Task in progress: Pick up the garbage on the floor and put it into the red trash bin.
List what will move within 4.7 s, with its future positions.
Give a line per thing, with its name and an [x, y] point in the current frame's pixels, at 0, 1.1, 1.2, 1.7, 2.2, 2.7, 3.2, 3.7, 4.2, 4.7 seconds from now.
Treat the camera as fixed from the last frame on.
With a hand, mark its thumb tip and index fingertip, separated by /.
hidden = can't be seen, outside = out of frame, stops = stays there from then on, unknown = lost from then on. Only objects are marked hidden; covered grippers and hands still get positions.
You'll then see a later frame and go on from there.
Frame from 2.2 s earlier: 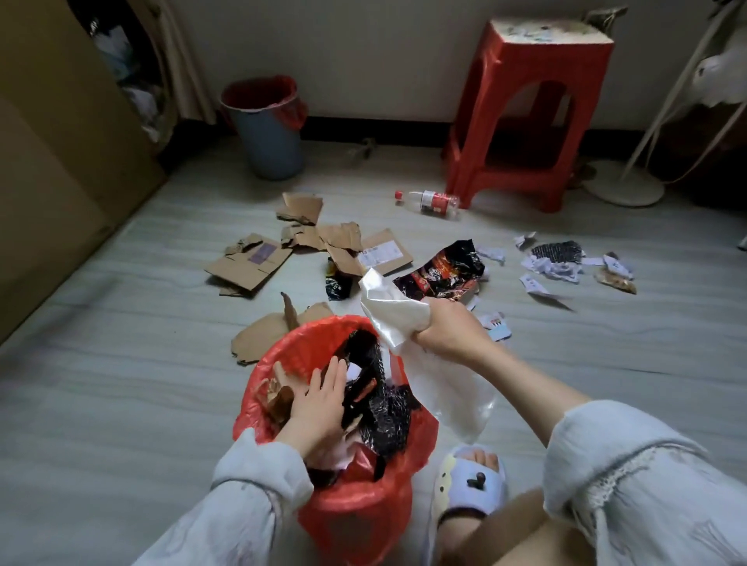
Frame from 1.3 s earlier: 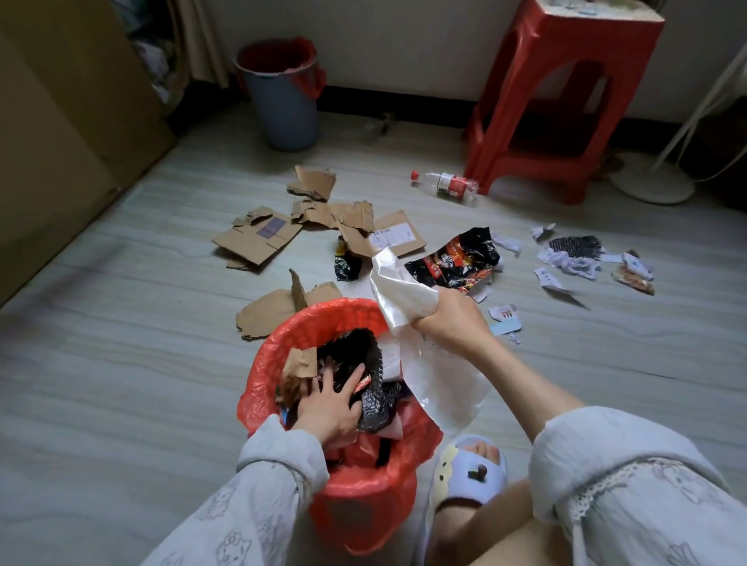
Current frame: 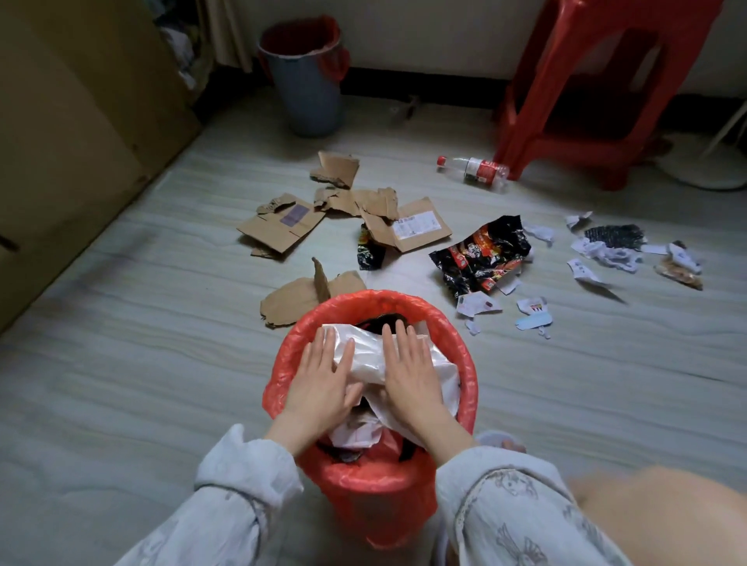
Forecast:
white plastic bag: [379, 364] [383, 394] [383, 397] [381, 387] [409, 393] stops
white paper tag with dark mark: [477, 305] [477, 305] [477, 305] [477, 305] [477, 305] [477, 305] [477, 305] [494, 326] [478, 287] [468, 302]
white paper scrap with triangle print: [532, 306] [532, 306] [532, 306] [532, 306] [532, 306] [532, 306] [532, 306] [528, 323] [557, 341] [521, 355]
light blue oblong tag: [535, 321] [535, 321] [535, 321] [535, 321] [535, 321] [535, 321] [535, 321] [522, 329] [525, 336] [515, 334]
left hand: [359, 383]/[340, 353] [377, 410]/[365, 375] [378, 413]/[365, 379] [362, 412]/[364, 377] [378, 329]/[398, 324] [520, 284]/[524, 271] [479, 323]/[501, 296] [488, 317]/[494, 314] [474, 283]/[482, 278] [467, 301]/[465, 298]
right hand: [368, 404]/[393, 344] [383, 406]/[395, 374] [383, 408]/[396, 380] [381, 408]/[397, 370] [437, 329]/[428, 310] [603, 281]/[594, 263] [538, 326]/[529, 288] [543, 329]/[530, 317] [567, 332]/[561, 333] [525, 339]/[528, 339]

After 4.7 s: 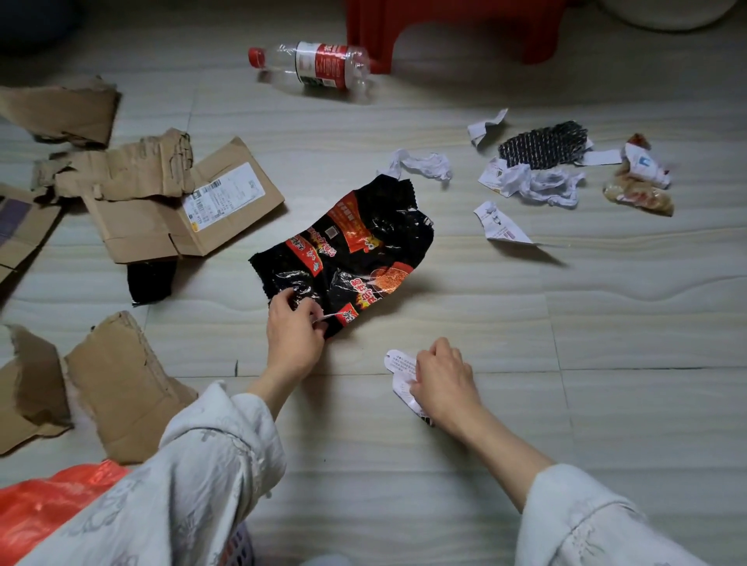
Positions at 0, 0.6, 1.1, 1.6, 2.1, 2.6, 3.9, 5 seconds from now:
large black and orange snack bag: [347, 253] [315, 285] [341, 300] [291, 276] [298, 306] [311, 290] outside outside
white paper scrap with triangle print: [411, 397] [438, 396] [431, 342] [385, 237] [371, 252] [419, 340] outside outside
light blue oblong tag: [400, 363] [434, 358] [429, 315] hidden hidden hidden hidden hidden
curled white label paper: hidden [384, 216] [384, 216] [366, 210] [365, 226] [419, 265] outside outside
left hand: [318, 322]/[317, 316] [324, 332]/[312, 281] [310, 324]/[321, 311] [275, 323]/[284, 271] [263, 334]/[284, 311] [281, 319]/[275, 305] outside outside
right hand: [415, 372]/[421, 363] [442, 378]/[444, 385] [439, 330]/[440, 342] [384, 237]/[390, 234] [383, 238]/[380, 239] [421, 308]/[430, 314] outside outside

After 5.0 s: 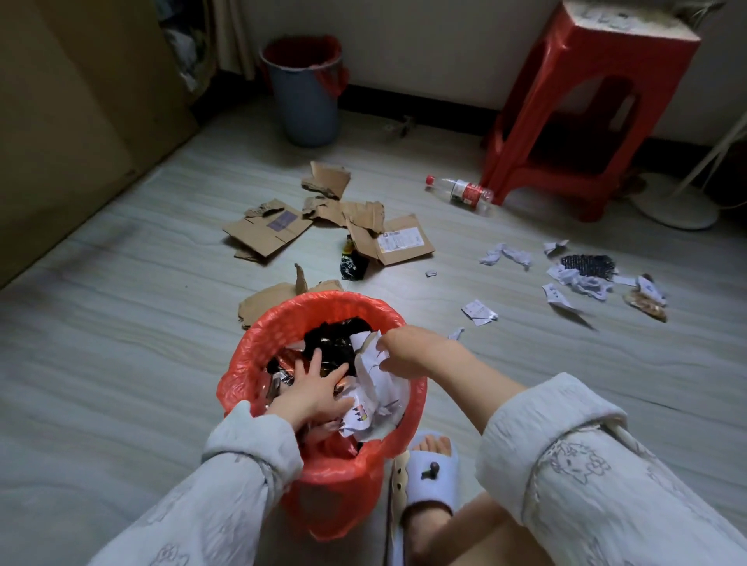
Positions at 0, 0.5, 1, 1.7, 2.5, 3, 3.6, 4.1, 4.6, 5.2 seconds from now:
small black foil wrapper: [353, 261] [353, 261] [353, 261] [379, 283] [454, 280] [455, 308] [406, 317] [396, 340] [391, 338] [382, 349]
flattened cardboard box with white label: [392, 240] [392, 240] [392, 240] [391, 249] [399, 265] stops
square white printed paper: [480, 312] [480, 312] [480, 312] [480, 312] [480, 312] [480, 312] [480, 312] [468, 313] [469, 324] [446, 345]
small twisted white tissue: [455, 335] [455, 335] [455, 335] [455, 335] [455, 335] [455, 335] [455, 335] [455, 335] [455, 335] [435, 343]
small white and red sachet: hidden hidden [372, 355] [372, 355] [372, 355] [372, 355] [372, 355] [391, 350] hidden hidden
left hand: [353, 398]/[345, 362] [381, 259]/[379, 258] [372, 280]/[363, 271] [394, 296]/[393, 283] [443, 284]/[453, 283] [447, 301]/[448, 308] [405, 315]/[407, 322] [400, 336]/[386, 336] [388, 334]/[381, 333] [374, 340]/[376, 336]
right hand: [383, 356]/[382, 346] [426, 280]/[424, 265] [434, 294]/[430, 283] [466, 313]/[463, 301] [482, 320]/[483, 311] [492, 323]/[494, 314] [462, 314]/[472, 296] [475, 319]/[476, 301] [462, 322]/[476, 319] [454, 342]/[450, 340]

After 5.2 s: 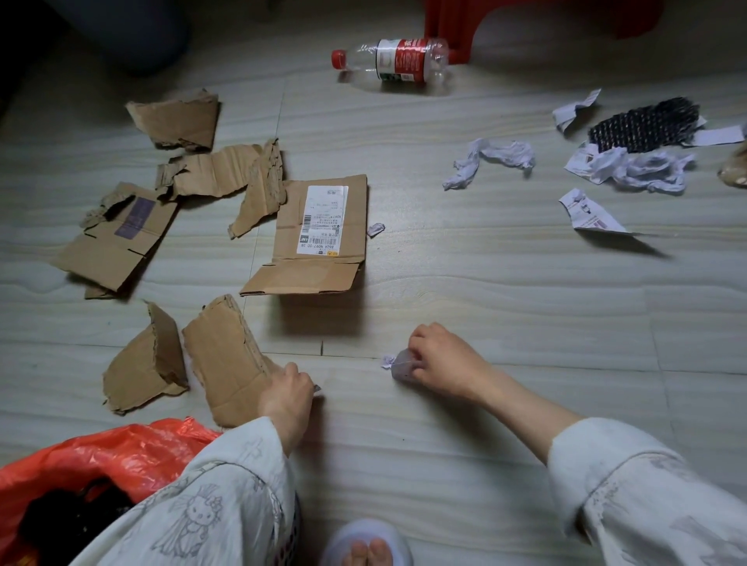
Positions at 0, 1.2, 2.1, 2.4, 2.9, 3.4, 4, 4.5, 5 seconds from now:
small black foil wrapper: [314, 390] [389, 302] [399, 227] [427, 234] [444, 214] [484, 164] [478, 210] [430, 172] outside
square white printed paper: [405, 365] [383, 367] [588, 229] [590, 233] [581, 214] [587, 214] [571, 257] [557, 271] outside
small twisted white tissue: [391, 363] hidden [588, 197] [590, 220] [578, 218] [578, 220] [562, 249] [540, 248] outside
folded white printed paper: [592, 212] [592, 212] [651, 207] [621, 195] [577, 199] [595, 194] [579, 228] [580, 235] hidden
long twisted white tissue: [489, 158] [489, 158] [489, 158] [489, 158] [489, 158] [506, 156] [471, 183] [441, 227] outside
left hand: [292, 390]/[301, 373] [382, 307]/[392, 285] [387, 232]/[384, 229] [436, 217]/[436, 226] [462, 189]/[457, 199] [501, 170]/[485, 137] [497, 198]/[486, 209] [444, 174]/[449, 162] outside
right hand: [415, 361]/[413, 353] [396, 356]/[398, 349] [596, 231]/[620, 205] [582, 229]/[608, 212] [604, 210]/[608, 200] [602, 216]/[610, 176] [579, 257]/[579, 235] [580, 281]/[564, 261] outside

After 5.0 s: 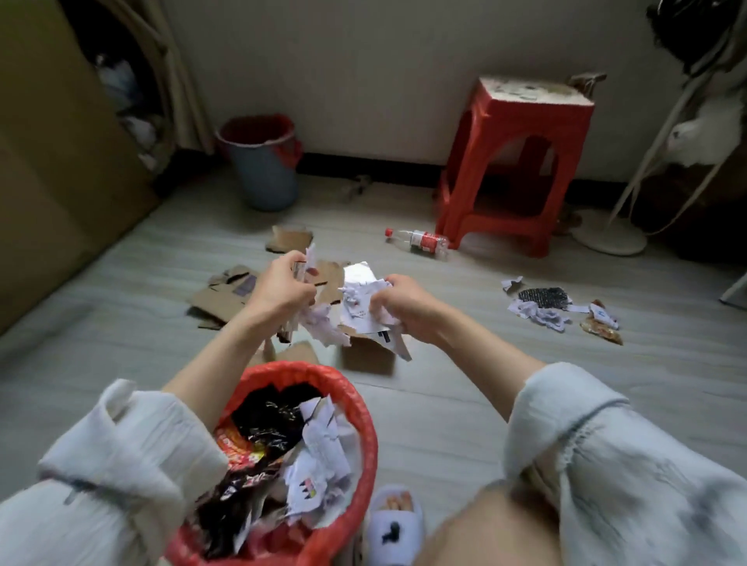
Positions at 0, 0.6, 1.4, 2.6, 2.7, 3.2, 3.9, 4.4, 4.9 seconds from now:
trash bin with red liner: [280, 467] [261, 491] [267, 480] [720, 372] [720, 367] [732, 337] [722, 331] stops
small black foil wrapper: [299, 274] [300, 434] [278, 454] outside outside outside outside hidden hidden
square white printed paper: [362, 303] [318, 449] [318, 449] hidden hidden hidden hidden hidden hidden
folded white printed paper: [364, 284] [309, 469] [309, 469] hidden hidden hidden hidden hidden hidden
long twisted white tissue: [317, 315] [275, 406] [273, 414] outside outside outside hidden hidden hidden
crumpled white tissue wad: [539, 314] [539, 314] [539, 314] [539, 314] [539, 314] [539, 314] [539, 314] [544, 321] [545, 329]
black bubble wrap piece: [544, 298] [544, 298] [544, 298] [544, 298] [544, 298] [544, 298] [544, 298] [548, 303] [553, 318]
brown-stained clear food wrapper: [601, 330] [601, 330] [601, 330] [601, 330] [601, 330] [601, 330] [601, 330] [581, 330] [589, 337]
white wrapper with blue logo: [603, 316] [603, 316] [603, 316] [603, 316] [603, 316] [603, 316] [603, 316] [581, 315] hidden
white paper strip: [578, 308] [578, 308] [578, 308] [578, 308] [578, 308] [578, 308] [578, 308] [573, 309] [571, 324]
left hand: [309, 290]/[317, 273] [285, 412]/[252, 384] [319, 470]/[306, 427] [694, 335]/[700, 302] [689, 329]/[667, 303] [582, 309]/[582, 294] [556, 317]/[550, 288] [544, 326]/[539, 311] [533, 328]/[546, 319]
right hand: [378, 313]/[368, 300] [332, 419]/[319, 419] [346, 400]/[344, 394] outside outside outside [600, 326]/[603, 307] [577, 320]/[575, 309] [563, 352]/[579, 327]

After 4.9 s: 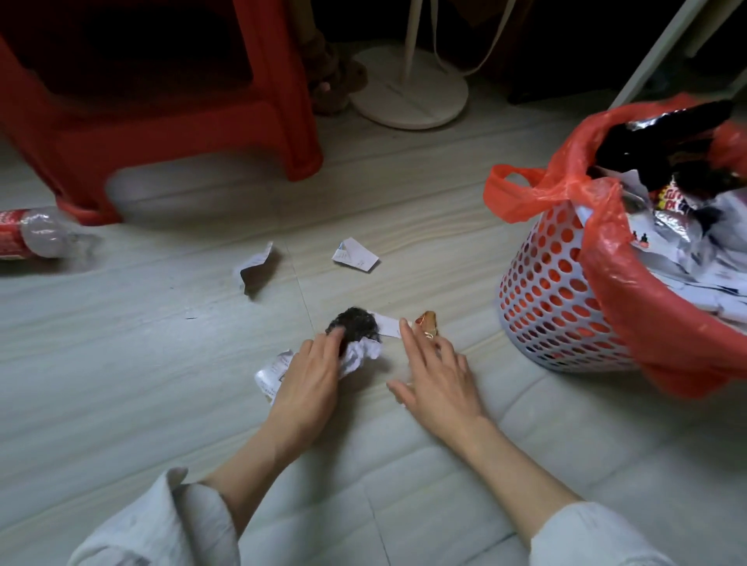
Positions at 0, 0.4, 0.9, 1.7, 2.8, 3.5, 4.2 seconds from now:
crumpled white tissue wad: [344, 356] [289, 319] [285, 300] [364, 287] outside [693, 262] [625, 302]
black bubble wrap piece: [354, 326] [295, 311] [288, 295] [366, 295] outside [694, 224] [613, 255]
brown-stained clear food wrapper: [426, 327] [418, 363] [383, 363] [407, 364] outside outside [710, 226]
white paper strip: [389, 326] [391, 339] [380, 330] [415, 340] outside hidden hidden
bent white paper scrap: [253, 267] [253, 267] [286, 277] hidden hidden hidden hidden
left hand: [320, 367]/[342, 332] [282, 332]/[275, 329] [254, 323]/[273, 309] [349, 296]/[374, 264] outside [714, 275]/[710, 155] [642, 293]/[604, 265]
right hand: [389, 389]/[405, 321] [431, 370]/[423, 321] [374, 347]/[393, 336] [409, 349]/[427, 342] outside outside [686, 277]/[680, 236]

